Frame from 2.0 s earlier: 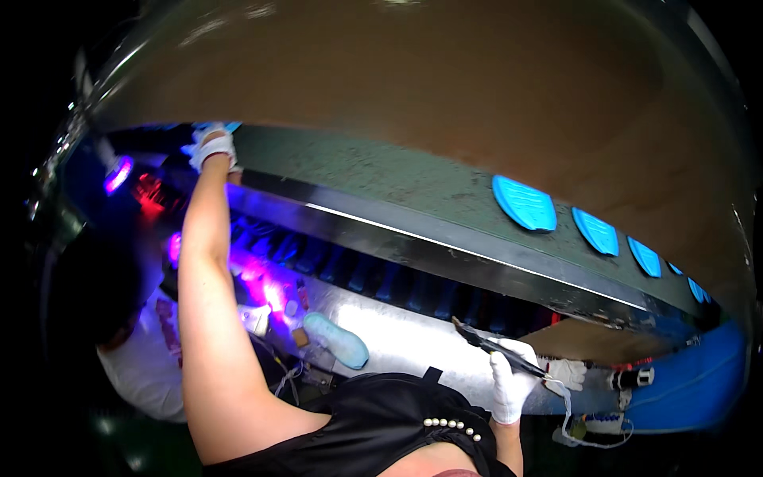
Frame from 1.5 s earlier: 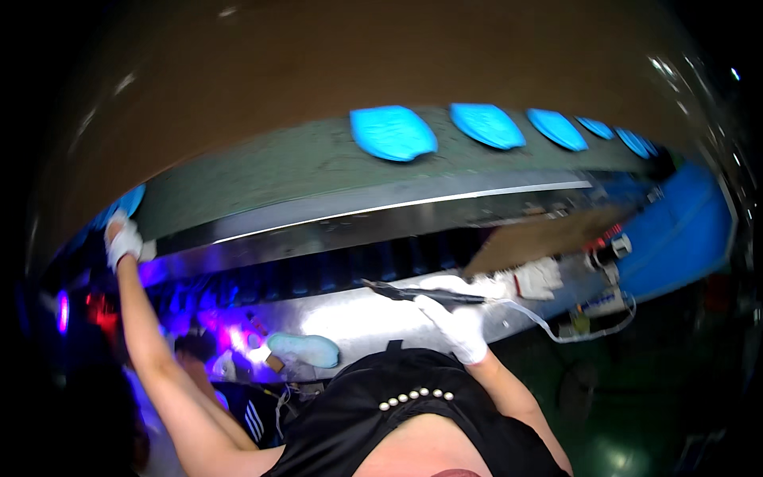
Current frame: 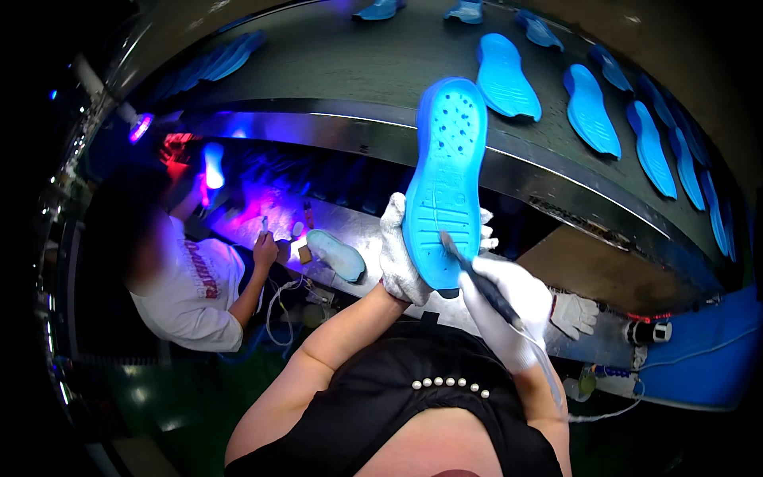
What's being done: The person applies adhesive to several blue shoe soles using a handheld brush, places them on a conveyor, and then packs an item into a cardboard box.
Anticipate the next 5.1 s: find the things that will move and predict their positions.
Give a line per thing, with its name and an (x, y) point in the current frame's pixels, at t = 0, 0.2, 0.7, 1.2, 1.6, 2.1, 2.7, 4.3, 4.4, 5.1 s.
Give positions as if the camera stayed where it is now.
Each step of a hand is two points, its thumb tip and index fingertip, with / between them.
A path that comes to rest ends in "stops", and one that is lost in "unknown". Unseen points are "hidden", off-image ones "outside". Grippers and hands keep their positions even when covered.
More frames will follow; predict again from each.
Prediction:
blue shoe sole: (445, 185) (473, 209) (434, 195) (460, 181) (475, 183) (483, 237) (471, 219) (402, 40) stops
black glue brush with tube: (483, 284) (507, 228) (513, 233) (471, 308) (484, 259) (472, 282) (476, 281) (588, 302) (590, 306) (574, 325)
left hand: (390, 193)/(469, 195) (418, 213)/(468, 221) (385, 215)/(428, 214) (394, 178)/(482, 186) (415, 149)/(494, 175) (475, 193)/(484, 192) (460, 175)/(474, 170) (411, 133)/(465, 150) (433, 163)/(472, 183) (544, 315)/(554, 301)
right hand: (469, 276)/(481, 263) (491, 225)/(503, 211) (487, 232)/(504, 219) (454, 292)/(460, 279) (481, 268)/(487, 254) (455, 311)/(448, 301) (478, 296)/(472, 286) (585, 307)/(595, 291) (588, 314)/(597, 297) (563, 329)/(572, 321)

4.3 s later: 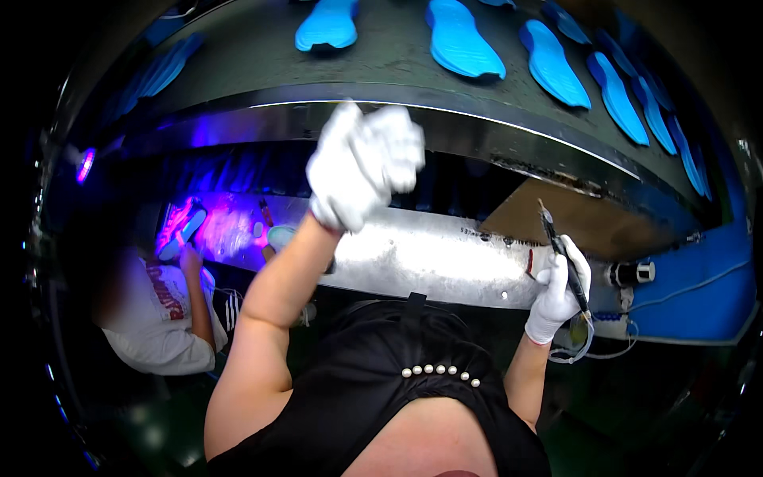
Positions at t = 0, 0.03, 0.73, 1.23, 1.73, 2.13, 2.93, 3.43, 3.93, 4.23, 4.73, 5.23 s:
black glue brush with tube: (563, 256) (565, 260) (553, 279) (555, 290) (580, 326) (563, 345) (553, 348) (576, 346) (566, 344) (562, 347) hidden hidden
round yellow-green lid: (579, 328) (579, 328) (579, 328) (579, 328) (579, 328) (579, 328) (568, 323) (587, 324) (580, 332) (573, 338) (566, 338) hidden
left hand: (347, 113)/(405, 120) (375, 139)/(418, 153) (521, 273)/(529, 257) (515, 273)/(520, 258) (544, 275)/(541, 261) (569, 355)/(567, 360) (560, 357)/(557, 365) (578, 354)/(575, 361) (570, 348)/(567, 352) (566, 352)/(565, 353) (568, 349)/(561, 350) (618, 331)/(617, 339)
right hand: (560, 262)/(568, 244) (565, 269)/(571, 250) (542, 285)/(550, 275) (558, 289)/(555, 284) (589, 335)/(582, 326) (571, 352)/(577, 345) (555, 330)/(576, 323) (582, 327)/(587, 321) (573, 342)/(585, 324) (570, 350)/(578, 325) (568, 348)/(571, 326) (607, 334)/(604, 331)

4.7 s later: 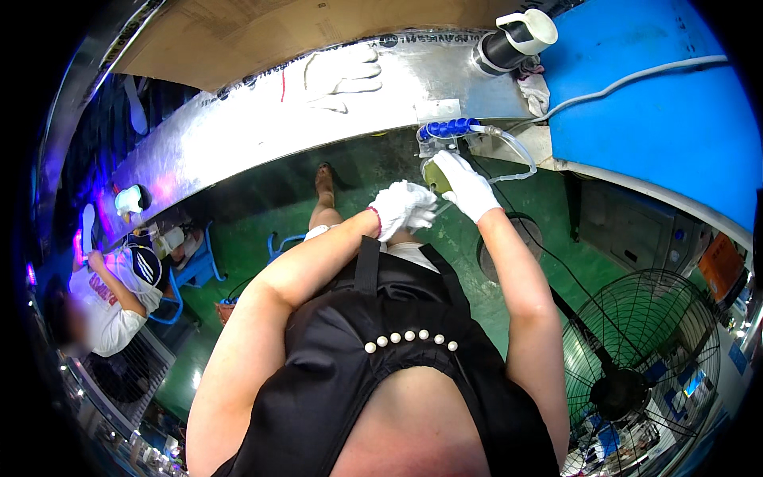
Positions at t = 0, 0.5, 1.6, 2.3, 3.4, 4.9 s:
left hand: (431, 196)/(431, 197) (418, 168)/(462, 183) (354, 103)/(373, 108) (307, 79)/(314, 81) unknown
right hand: (447, 192)/(439, 158) (441, 172)/(438, 167) (410, 111)/(367, 101) (362, 154)/(340, 137) unknown

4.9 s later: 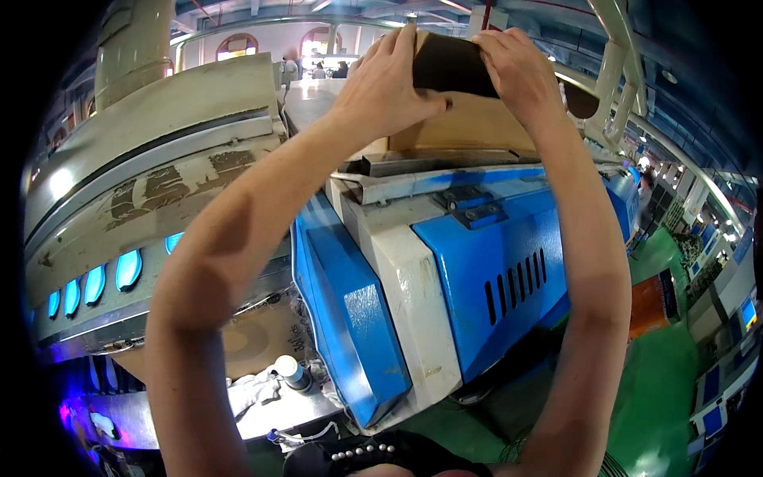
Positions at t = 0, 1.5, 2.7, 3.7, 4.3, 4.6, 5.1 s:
cardboard box with lid: (465, 107) (483, 143) (536, 127) (536, 152) (469, 90) (479, 106) (470, 145)
bubble wrap: hidden hidden hidden hidden (550, 4) (531, 66) (316, 16)
left hand: (434, 80)/(419, 33) (229, 158)/(226, 121) (349, 58)/(362, 19) (344, 148)/(366, 112) unknown
right hand: (491, 56)/(482, 44) (578, 171)/(584, 149) (484, 115)/(489, 83) (538, 83)/(546, 45) (541, 37)/outside (501, 55)/(513, 10) (340, 231)/(353, 175)

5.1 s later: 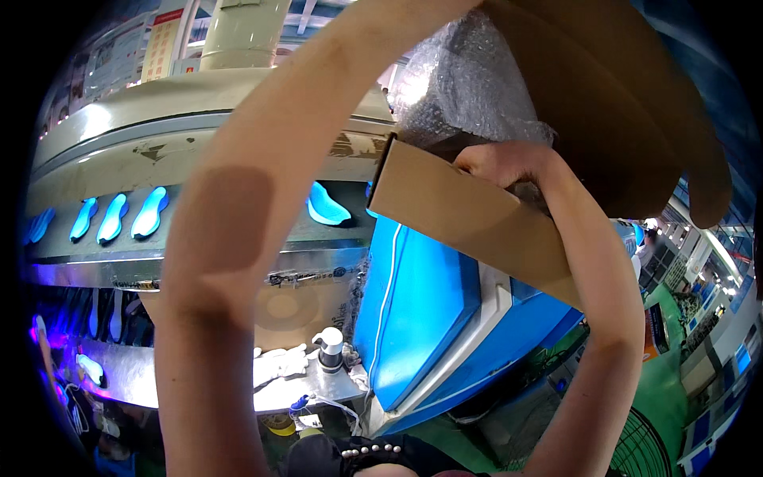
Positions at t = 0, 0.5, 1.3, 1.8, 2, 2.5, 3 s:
cardboard box with lid: (513, 179) (501, 145) (477, 148) (472, 145) (508, 154) (508, 154) hidden
small black plastic case: hidden (535, 134) (511, 157) (426, 326) (381, 455) outside hidden
left hand: outside outside (487, 115)/(480, 102) (542, 191)/(540, 187) (487, 430)/(515, 400) outside unknown
right hand: (463, 198)/(458, 178) (520, 125)/(515, 124) (508, 171)/(514, 153) (408, 351)/(438, 296) (368, 465)/(403, 434) outside unknown

